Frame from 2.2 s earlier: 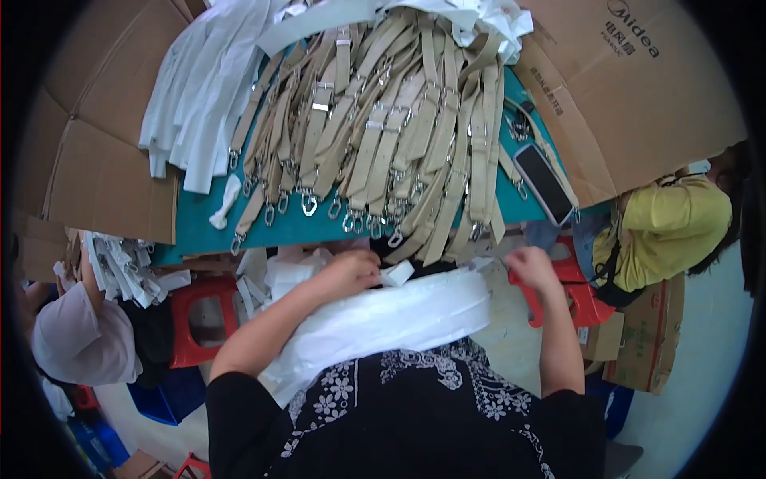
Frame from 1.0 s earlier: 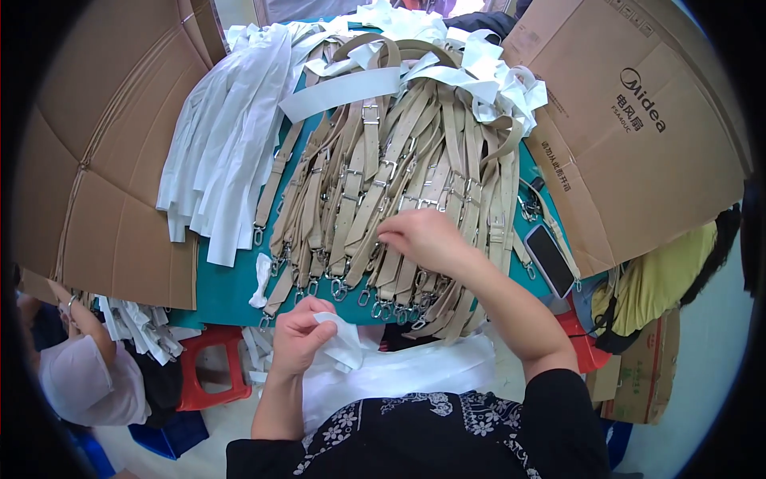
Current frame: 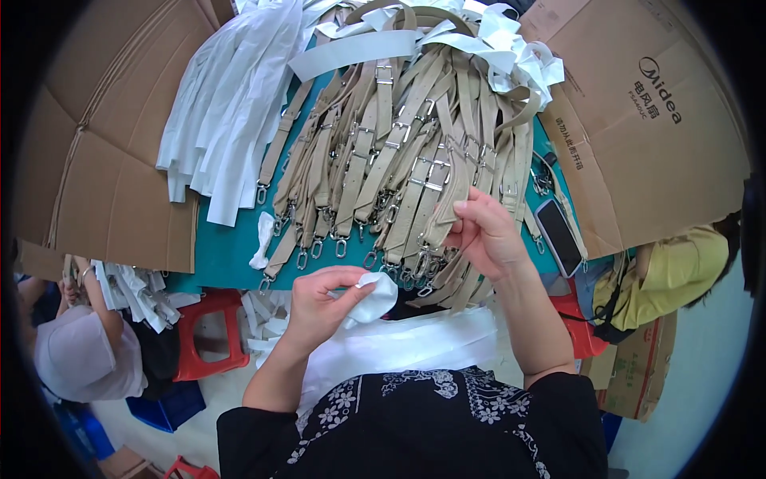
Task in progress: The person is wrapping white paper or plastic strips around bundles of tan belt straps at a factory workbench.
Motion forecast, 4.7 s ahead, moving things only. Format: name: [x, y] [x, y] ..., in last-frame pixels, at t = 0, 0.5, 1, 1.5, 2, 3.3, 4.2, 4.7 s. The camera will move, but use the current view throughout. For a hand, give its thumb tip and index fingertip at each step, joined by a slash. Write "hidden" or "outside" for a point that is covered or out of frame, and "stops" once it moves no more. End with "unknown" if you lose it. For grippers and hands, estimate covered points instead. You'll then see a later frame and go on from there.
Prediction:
white paper sleeve: [371, 299] [202, 251] [371, 198] [366, 269] [359, 265] [379, 270] [368, 277] [407, 206]
tan strap with metal clasps: [452, 192] [447, 164] [435, 183] [474, 169] [478, 166] [426, 180] [415, 202] [501, 98]
left hand: [367, 285]/[368, 279] [146, 178]/[201, 192] [368, 147]/[393, 145] [376, 249]/[374, 242] [364, 240]/[352, 244] [372, 245]/[382, 259] [352, 261]/[367, 257] [352, 196]/[390, 183]
right hand: [460, 204]/[441, 191] [475, 160]/[444, 152] [397, 219]/[388, 195] [466, 185]/[453, 174] [456, 184]/[442, 174] [423, 173]/[408, 173] [399, 212]/[382, 207] [521, 87]/[482, 74]

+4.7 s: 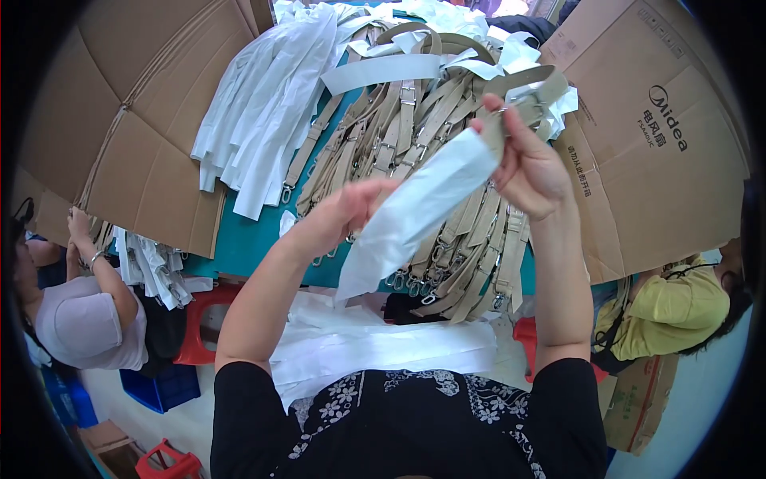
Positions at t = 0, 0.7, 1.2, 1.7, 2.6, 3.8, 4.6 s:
white paper sleeve: [413, 210] [350, 266] [371, 282] [379, 277] [388, 289] [412, 217] [388, 251]
tan strap with metal clasps: [500, 120] [497, 164] [499, 172] [460, 177] [448, 191] [477, 162] [485, 169]
left hand: [366, 195]/[400, 191] [336, 291]/[350, 282] [343, 295]/[361, 288] [346, 290]/[367, 281] [386, 303]/[394, 278] [419, 176]/[440, 170] [402, 211]/[411, 196]
right hand: [518, 110]/[485, 98] [528, 143]/[501, 131] [528, 141]/[497, 130] [476, 150]/[446, 151] [452, 176]/[430, 180] [445, 188]/[428, 176] [445, 201]/[433, 198]

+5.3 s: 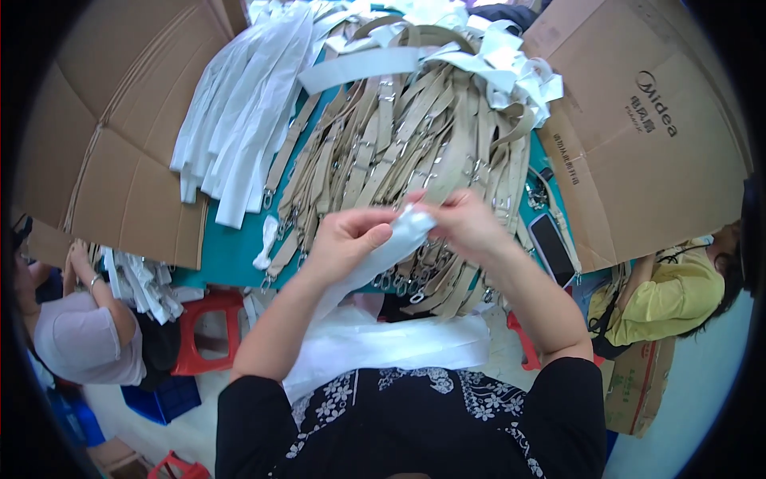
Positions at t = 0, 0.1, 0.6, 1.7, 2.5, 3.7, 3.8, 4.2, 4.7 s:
white paper sleeve: [377, 257] [398, 236] [474, 195] [370, 278] [302, 286] [320, 312] [318, 313] [310, 296] [310, 296]
tan strap with metal clasps: [445, 180] [488, 140] [516, 86] [438, 185] [396, 189] [372, 244] [368, 239] [360, 253] [361, 261]
left hand: [388, 234]/[393, 220] [369, 261]/[382, 237] [362, 297]/[355, 281] [376, 253]/[376, 254] [286, 268]/[288, 266] [316, 275]/[324, 272] [312, 277]/[319, 269] [322, 302]/[311, 318] [320, 302]/[323, 313]
right hand: [424, 199]/[412, 196] [472, 164]/[458, 154] [596, 89]/[578, 77] [425, 190]/[417, 192] [348, 229]/[344, 221] [334, 271]/[331, 266] [336, 268]/[333, 263] [336, 267]/[332, 263] [342, 269]/[335, 266]

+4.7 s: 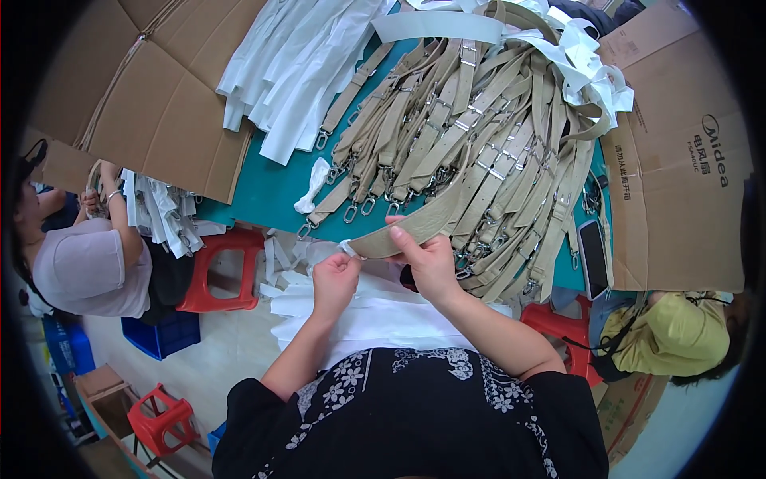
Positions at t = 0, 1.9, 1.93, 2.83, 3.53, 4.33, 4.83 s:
white paper sleeve: [347, 250] [458, 297] [462, 304] [414, 323] hidden hidden hidden
tan strap with metal clasps: [419, 224] [630, 294] [638, 305] hidden hidden hidden hidden
white paper sleeve: hidden hidden hidden hidden [374, 255] [203, 250] [169, 256]
left hand: [358, 258]/[359, 271] [306, 298]/[296, 285] [295, 295]/[281, 284] [385, 270]/[385, 261] [312, 189]/[301, 185] [78, 215]/[85, 194] [148, 110]/[161, 107]
right hand: [398, 229]/[388, 223] [606, 281]/[593, 277] [631, 286]/[619, 282] [403, 300]/[404, 300] [370, 304]/[364, 293] [348, 309]/[354, 291] [430, 198]/[439, 199]

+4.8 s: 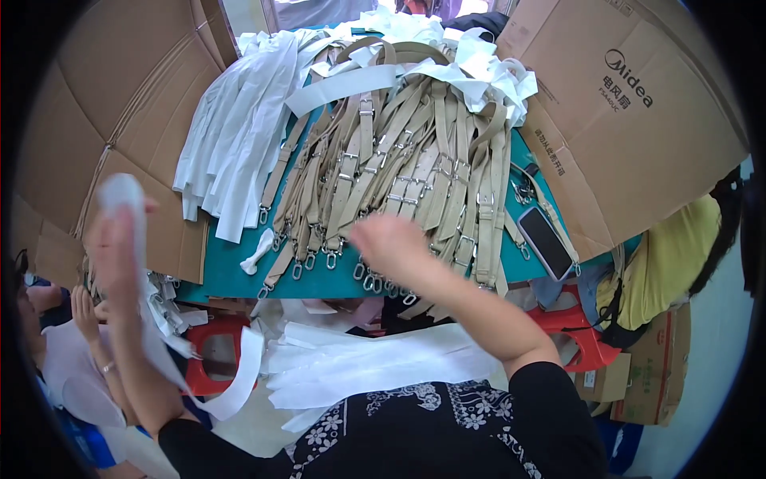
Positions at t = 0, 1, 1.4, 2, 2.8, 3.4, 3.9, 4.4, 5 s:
white paper sleeve: [150, 323] [334, 305] [330, 308] [329, 307] [334, 306] [312, 298] [322, 295] [324, 295] [314, 304]
tan strap with metal clasps: hidden [385, 209] [383, 208] [381, 203] [358, 225] [351, 227] [341, 227] [351, 242] [350, 226]
left hand: [118, 209]/[126, 207] [332, 283]/[328, 279] [329, 285]/[324, 281] [328, 285]/[320, 282] [323, 271]/[334, 277] [294, 275]/[306, 286] [302, 283]/[312, 283] [305, 278]/[314, 285] [293, 292]/[304, 290]
right hand: [355, 241]/[366, 239] [394, 184]/[383, 179] [391, 181]/[378, 180] [386, 183]/[373, 188] [335, 271]/[331, 262] [321, 252]/[313, 253] [325, 257]/[319, 260] [329, 287]/[326, 280] [334, 233]/[331, 225]

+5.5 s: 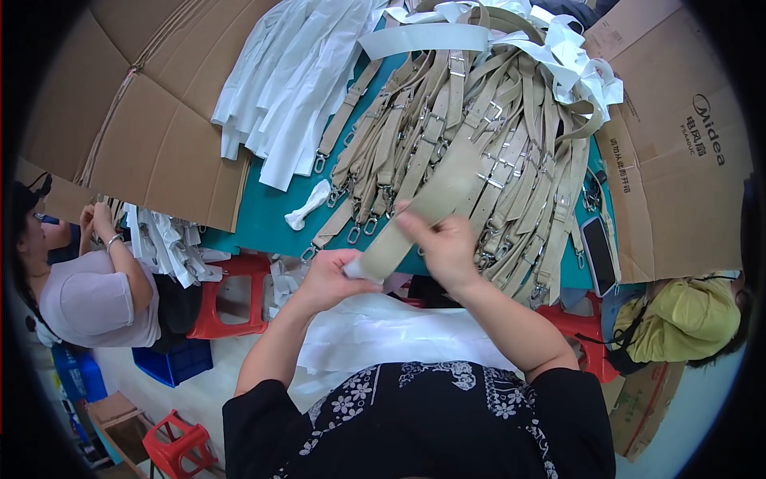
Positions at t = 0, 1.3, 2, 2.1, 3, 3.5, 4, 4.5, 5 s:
white paper sleeve: [357, 271] [347, 280] [399, 273] [441, 289] [408, 339] hidden hidden hidden hidden
tan strap with metal clasps: [425, 210] [379, 262] hidden hidden hidden hidden hidden hidden hidden
white paper sleeve: hidden hidden hidden hidden hidden hidden [352, 300] [402, 276] [382, 260]
tan strap with metal clasps: hidden hidden hidden hidden hidden hidden [393, 141] [472, 184] [475, 192]
left hand: [377, 293]/[376, 267] [339, 264]/[350, 257] [303, 294]/[305, 293] [291, 316]/[278, 314] [300, 220]/[290, 208] [333, 286]/[339, 281] [344, 290]/[350, 285] [398, 273]/[397, 266] [386, 245]/[379, 247]
right hand: [403, 222]/[400, 208] [368, 259]/[367, 243] [506, 232]/[474, 218] [603, 244]/[587, 237] [579, 289]/[577, 289] [543, 263]/[545, 258] [391, 142]/[394, 151] [472, 207]/[463, 200] [460, 210]/[464, 199]

